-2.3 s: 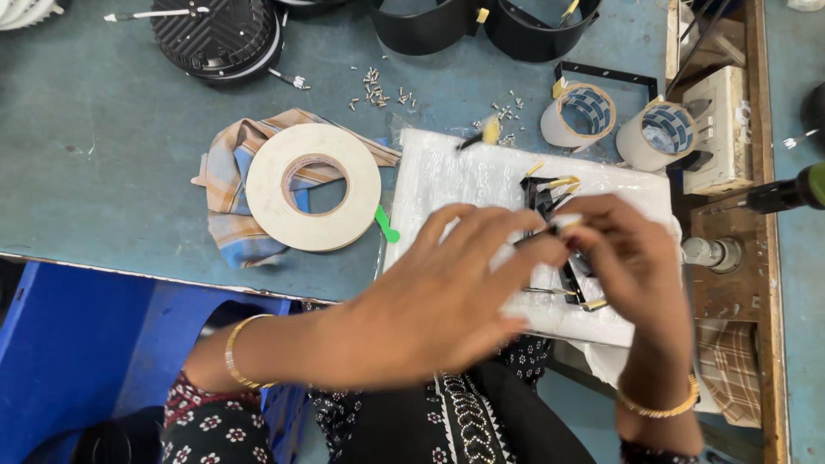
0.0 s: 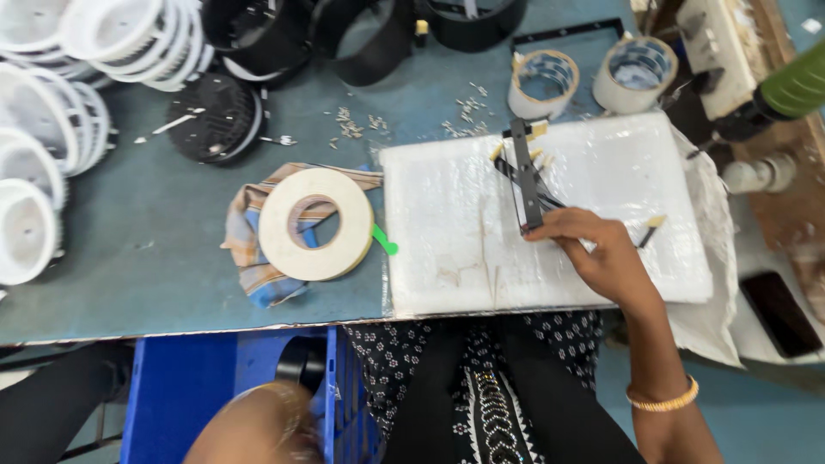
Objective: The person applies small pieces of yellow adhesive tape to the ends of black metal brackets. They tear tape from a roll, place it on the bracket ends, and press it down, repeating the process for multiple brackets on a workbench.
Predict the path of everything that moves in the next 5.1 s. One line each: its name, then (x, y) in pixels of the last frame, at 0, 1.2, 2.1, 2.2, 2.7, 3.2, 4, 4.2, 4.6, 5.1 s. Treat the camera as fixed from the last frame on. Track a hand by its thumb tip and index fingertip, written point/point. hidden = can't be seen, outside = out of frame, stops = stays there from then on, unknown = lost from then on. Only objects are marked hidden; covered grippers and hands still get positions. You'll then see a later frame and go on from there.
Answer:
black metal U-shaped bracket: (525, 177) (477, 167) (511, 158) (520, 160) (546, 170) (565, 188) (595, 202) (597, 207) (581, 212) (598, 218)
left hand: outside/(237, 457) (480, 169)/(493, 185) (508, 190)/(518, 210) (515, 193)/(525, 211) (535, 203)/(560, 194) (546, 226)/(563, 237) (567, 233)/(583, 234) (572, 236)/(585, 242) (553, 241)/(567, 255) (569, 242)/(570, 257)
right hand: (557, 242)/(536, 233) (544, 218)/(527, 210) (534, 259)/(529, 246) (534, 264)/(530, 250) (542, 273)/(538, 260) (549, 258)/(553, 251) (554, 282)/(551, 258) (548, 286)/(550, 259) (560, 271)/(556, 258) (559, 286)/(560, 261)

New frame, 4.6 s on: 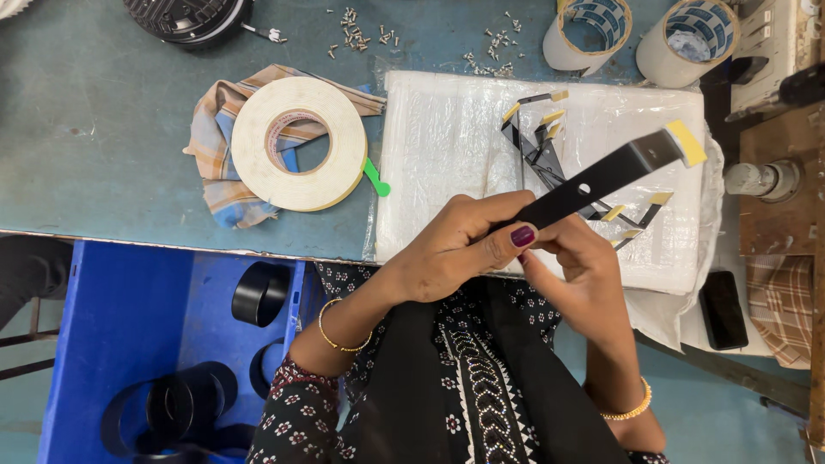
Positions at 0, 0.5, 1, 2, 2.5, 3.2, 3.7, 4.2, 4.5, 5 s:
black metal U-shaped bracket: (562, 202) (578, 212) (572, 212) (576, 225) (553, 209) (545, 199) (506, 196) (469, 199) (452, 218) (463, 229)
yellow tape backing scraps: hidden hidden hidden hidden hidden hidden (499, 237) (483, 231) (503, 234) (541, 240)
left hand: (524, 233)/(536, 247) (542, 236)/(538, 249) (539, 239)/(545, 244) (541, 247)/(567, 226) (515, 237)/(522, 239) (516, 228)/(530, 235) (483, 222)/(498, 239) (456, 221)/(464, 237) (441, 234)/(437, 252) (451, 242)/(428, 255)
right hand: (524, 258)/(525, 244) (520, 272)/(527, 247) (510, 263)/(522, 242) (507, 250)/(509, 236) (502, 250)/(499, 237) (495, 257)/(502, 231) (514, 225)/(497, 228) (466, 242)/(453, 226) (587, 210)/(576, 202) (548, 215)/(553, 203)

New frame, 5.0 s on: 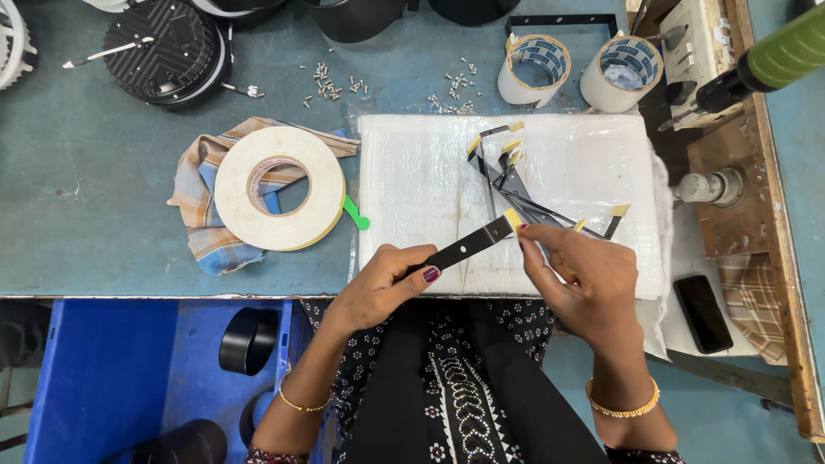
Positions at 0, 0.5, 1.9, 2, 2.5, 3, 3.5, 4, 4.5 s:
black metal U-shaped bracket: (445, 258) (455, 267) (461, 278) (461, 281) (461, 280) (466, 278) (468, 282) (470, 281) (464, 278)
yellow tape backing scraps: (521, 264) (565, 268) (581, 269) (581, 271) (581, 280) (578, 278) (591, 281) (583, 280) (580, 281)
left hand: (434, 272)/(413, 286) (441, 277)/(421, 286) (448, 285)/(426, 288) (447, 289)/(427, 291) (442, 291)/(430, 288) (447, 292)/(436, 286) (448, 292)/(439, 286) (448, 294)/(439, 288) (444, 288)/(430, 289)
right hand: (524, 239)/(527, 227) (530, 248)/(533, 245) (547, 262)/(547, 256) (549, 264)/(546, 258) (542, 263)/(541, 245) (535, 259)/(533, 240) (543, 266)/(541, 247) (538, 259)/(536, 244) (535, 263)/(534, 252)

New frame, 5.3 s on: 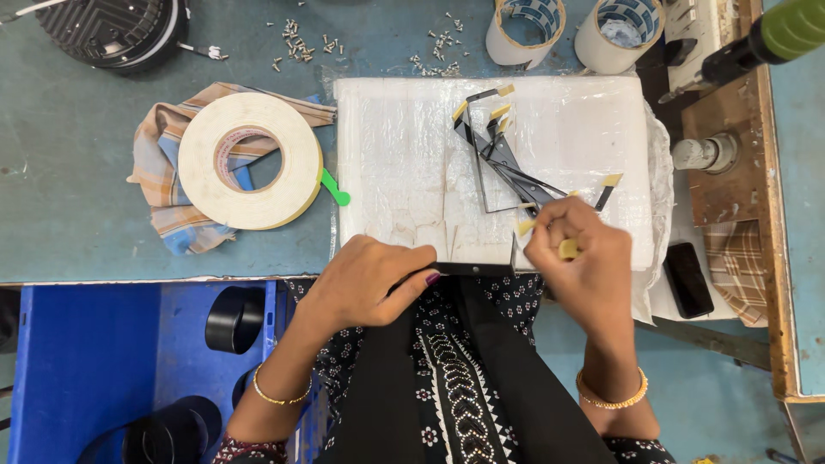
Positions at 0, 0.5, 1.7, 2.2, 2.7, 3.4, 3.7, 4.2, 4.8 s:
black metal U-shaped bracket: (454, 269) (438, 284) (415, 163) (377, 142) (395, 148) stops
roll of yellow-backed foam tape: (250, 161) (250, 161) (250, 161) (250, 161) (250, 161) (269, 145) stops
black metal U-shaped bracket: hidden hidden (530, 180) (530, 180) (530, 180) (518, 164) stops
yellow tape backing scraps: (567, 249) (515, 230) hidden hidden hidden hidden hidden hidden hidden
left hand: (430, 277)/(417, 273) (412, 292)/(402, 286) (359, 221)/(384, 219) (358, 204)/(374, 200) (312, 180)/(283, 146) (330, 181)/(293, 158) (331, 179)/(292, 157) (326, 180)/(290, 159) (325, 182)/(287, 160)
right hand: (538, 229)/(543, 226) (518, 240)/(512, 234) (594, 230)/(587, 228) (620, 237)/(612, 237) (645, 192)/(631, 195) (567, 169)/(553, 176) (565, 168)/(551, 175) (558, 171)/(545, 175) (551, 173)/(540, 180)

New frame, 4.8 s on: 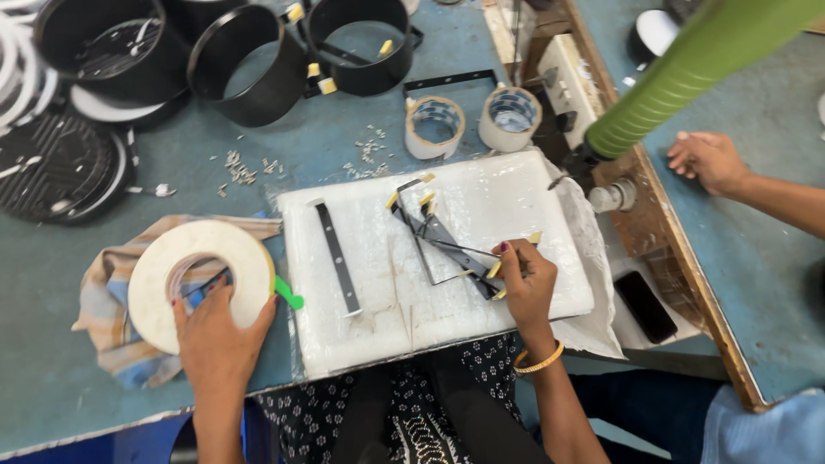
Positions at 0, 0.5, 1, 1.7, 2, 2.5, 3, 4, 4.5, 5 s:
black metal U-shaped bracket: (338, 259) (338, 259) (338, 259) (338, 259) (338, 259) hidden hidden (342, 254) (347, 278) (368, 301)
roll of yellow-backed foam tape: (201, 286) (208, 282) (210, 279) (212, 277) (199, 266) (330, 257) (325, 265) (242, 282) stops
black metal U-shaped bracket: (469, 250) (469, 248) (471, 249) (470, 246) (466, 244) hidden hidden (385, 270) stops
small yellow tape piece: hidden hidden hidden hidden hidden hidden hidden (465, 251) (495, 274) (432, 296)
left hand: (273, 301)/(229, 286) (281, 297)/(236, 282) (284, 294)/(239, 280) (285, 291)/(243, 279) (273, 273)/(230, 268) (306, 285)/(330, 269) (366, 266)/(344, 262) (378, 330)/(357, 298) (385, 302)/(388, 308) (403, 298)/(420, 299)
right hand: (505, 245)/(496, 253) (510, 239)/(500, 248) (512, 237)/(501, 246) (515, 236)/(503, 244) (518, 236)/(521, 229) (405, 285)/(395, 236) (385, 268)/(387, 260) (476, 249)/(479, 236) (501, 274)/(503, 260) (437, 285)/(440, 270)

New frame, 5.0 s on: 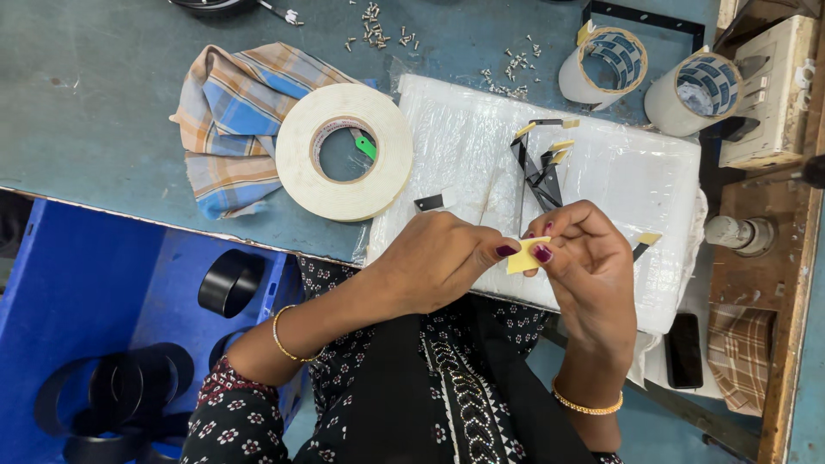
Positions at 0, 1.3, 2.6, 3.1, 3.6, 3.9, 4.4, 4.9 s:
black metal U-shaped bracket: (458, 229) (459, 196) hidden (459, 190) (462, 190) (439, 195) (480, 229) (485, 229)
roll of yellow-backed foam tape: (344, 151) (344, 151) (427, 186) (329, 123) (317, 126) stops
small yellow tape piece: (526, 255) (536, 261) hidden (478, 252) (482, 250) (494, 249) hidden hidden
small yellow tape piece: hidden hidden hidden (616, 201) (592, 214) (609, 217) (538, 218) (522, 220)
left hand: (506, 245)/(511, 252) (524, 282)/(517, 261) (484, 255)/(444, 194) (386, 170)/(348, 138) (463, 137)/(472, 104) (452, 143)/(431, 131) (497, 242)/(486, 215) (498, 242)/(490, 218)
right hand: (542, 248)/(551, 233) (541, 265)/(543, 248) (498, 229)/(511, 210) (630, 208)/(637, 200) (614, 222)/(618, 211) (631, 221)/(636, 210) (560, 212)/(559, 205) (536, 218)/(541, 209)

